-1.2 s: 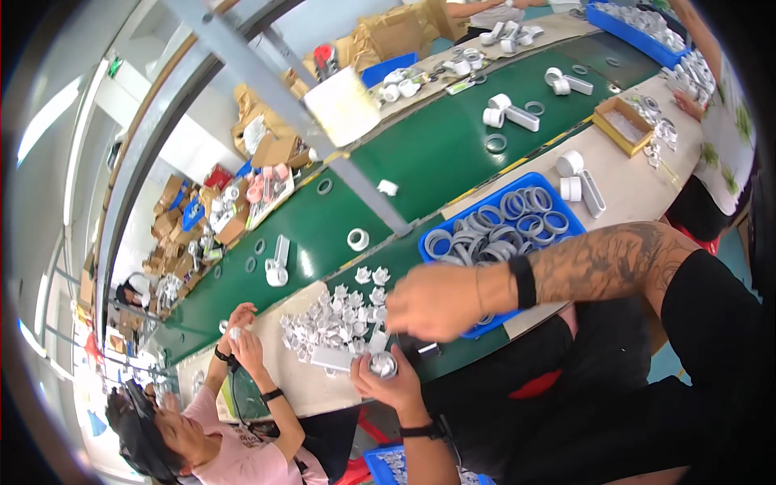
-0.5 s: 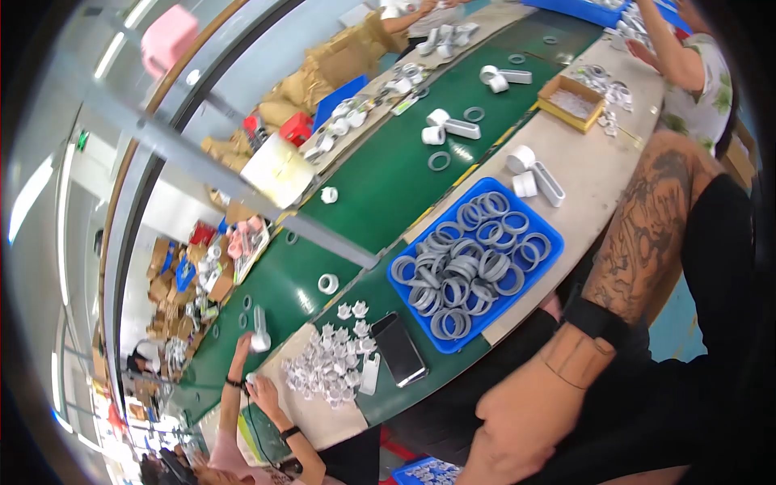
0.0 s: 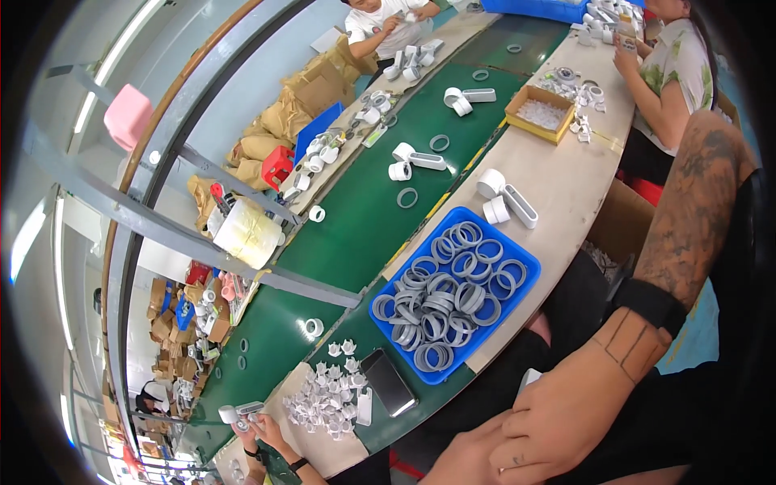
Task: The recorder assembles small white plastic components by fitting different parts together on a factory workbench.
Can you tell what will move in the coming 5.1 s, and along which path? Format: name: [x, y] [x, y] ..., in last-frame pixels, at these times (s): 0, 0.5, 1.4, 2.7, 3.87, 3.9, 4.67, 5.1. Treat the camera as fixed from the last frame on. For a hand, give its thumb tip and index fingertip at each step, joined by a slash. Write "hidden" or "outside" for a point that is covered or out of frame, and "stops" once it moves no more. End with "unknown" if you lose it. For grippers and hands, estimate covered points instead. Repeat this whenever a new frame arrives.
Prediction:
white plastic fan housing with handle: [530, 381] [372, 284] [310, 309] stops
white plastic fan housing with handle: [413, 159] [413, 159] [413, 159] [378, 209] [419, 372] [417, 373] [388, 367] [371, 331]
left hand: [484, 477]/[491, 447] [403, 281]/[380, 257] [393, 380]/[381, 383] [376, 398]/[354, 405] [455, 380]/[411, 352] [454, 379]/[411, 353] [436, 349]/[402, 332] [430, 327]/[407, 320]
right hand: [536, 408]/[540, 399] [615, 255]/[617, 265] [609, 258]/[602, 241] [382, 215]/[355, 179] [413, 378]/[413, 351] [412, 378]/[410, 350] [368, 385]/[374, 352] [371, 361]/[386, 327]

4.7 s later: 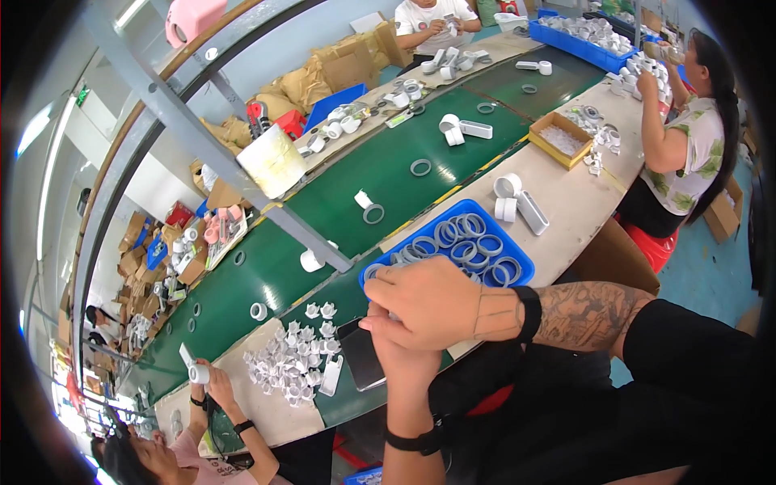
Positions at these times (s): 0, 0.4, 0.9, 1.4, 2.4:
white plastic fan housing with handle: [395, 316] [382, 279] [389, 282] [381, 273] [321, 383]
left hand: [446, 306]/[415, 285] [440, 288]/[418, 278] [438, 296]/[423, 286] [444, 296]/[427, 287] [348, 377]/[329, 382]
right hand: [376, 328]/[387, 296] [380, 307]/[400, 277] [396, 296]/[410, 280] [398, 301]/[404, 296] [374, 235]/[380, 234]

